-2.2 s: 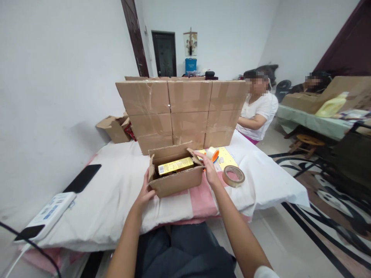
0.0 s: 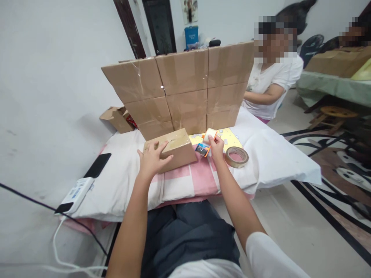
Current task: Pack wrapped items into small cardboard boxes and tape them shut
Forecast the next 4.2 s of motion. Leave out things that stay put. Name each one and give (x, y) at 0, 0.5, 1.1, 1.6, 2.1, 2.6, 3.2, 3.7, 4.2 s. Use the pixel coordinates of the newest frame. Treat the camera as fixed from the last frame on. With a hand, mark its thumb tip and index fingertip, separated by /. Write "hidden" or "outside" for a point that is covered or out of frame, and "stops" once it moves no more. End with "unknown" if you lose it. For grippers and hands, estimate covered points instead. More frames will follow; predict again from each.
left hand: (172, 155)/(168, 142) (176, 158)/(175, 147) (201, 161)/(203, 158) (203, 163)/(206, 157) (201, 163)/(196, 162) (201, 168)/(193, 173) (200, 166)/(194, 164) (188, 160)/(202, 164) (199, 160)/(201, 167)
right hand: (209, 135)/(209, 138) (209, 134)/(209, 141) (207, 134)/(209, 143) (216, 133)/(214, 144) (215, 136)/(215, 147) (212, 138)/(213, 147) (211, 139)/(212, 149) (211, 139)/(210, 148) (210, 140)/(205, 146)

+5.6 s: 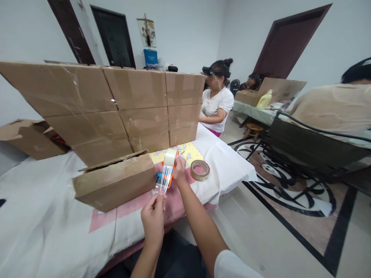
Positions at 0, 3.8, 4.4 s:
left hand: (162, 195)/(164, 203) (160, 189)/(167, 198) (161, 187)/(168, 198)

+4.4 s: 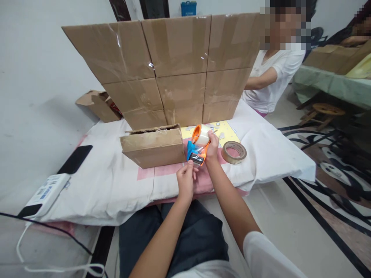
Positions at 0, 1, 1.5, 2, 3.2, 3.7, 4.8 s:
orange and blue tape dispenser: (199, 146) (198, 145) (198, 143) (197, 144) hidden (198, 136) (198, 136)
strip of clear tape: (192, 161) (193, 164) (189, 160) (185, 160) (159, 148) (153, 138) (155, 137)
left hand: (192, 160)/(198, 173) (193, 163)/(198, 173) (190, 163)/(195, 173) (188, 165)/(192, 167) (145, 161)/(148, 164) (149, 143)/(148, 132) (154, 151)/(159, 140)
right hand: (209, 129)/(208, 139) (209, 129)/(208, 138) (205, 128)/(204, 134) (200, 130)/(201, 138) (156, 140)/(156, 146) (148, 132)/(152, 136) (163, 129)/(163, 128)

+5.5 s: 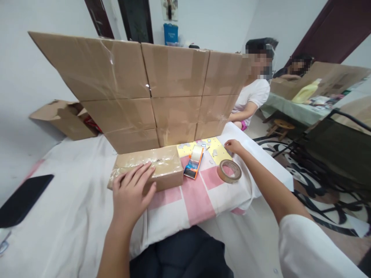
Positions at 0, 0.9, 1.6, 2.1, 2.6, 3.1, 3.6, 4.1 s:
small cardboard box: (148, 171) (145, 169) (136, 166) (138, 166) (140, 166) (141, 165) (140, 164) (139, 168)
small blue and white label sticker: (227, 147) (228, 141) (169, 156) (166, 158) (167, 159) (167, 162) (167, 164) (165, 169)
left hand: (153, 182)/(156, 167) (148, 181)/(150, 167) (127, 182)/(123, 169) (129, 183)/(124, 168) (131, 183)/(127, 168) (132, 183)/(128, 169) (169, 178)/(136, 161) (166, 170)/(141, 163)
right hand: (227, 148)/(225, 147) (226, 142)/(228, 139) (170, 152)/(171, 155) (166, 155)/(168, 159) (166, 156)/(169, 161) (166, 157)/(173, 158) (165, 159)/(167, 152) (164, 165)/(168, 159)

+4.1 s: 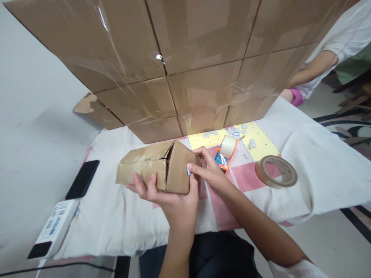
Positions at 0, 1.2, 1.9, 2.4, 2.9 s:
small cardboard box: (159, 168) (156, 170) (155, 171) (153, 173) (146, 170)
small blue and white label sticker: (189, 170) (184, 173) (183, 175) (184, 175) (184, 179)
left hand: (189, 174)/(158, 171) (184, 177)/(155, 176) (183, 179)/(154, 177) (186, 180)/(156, 177) (185, 191)/(154, 181)
right hand: (187, 166)/(192, 157) (184, 172)/(187, 157) (183, 170)/(184, 158) (184, 170)/(183, 158) (181, 186)/(181, 162)

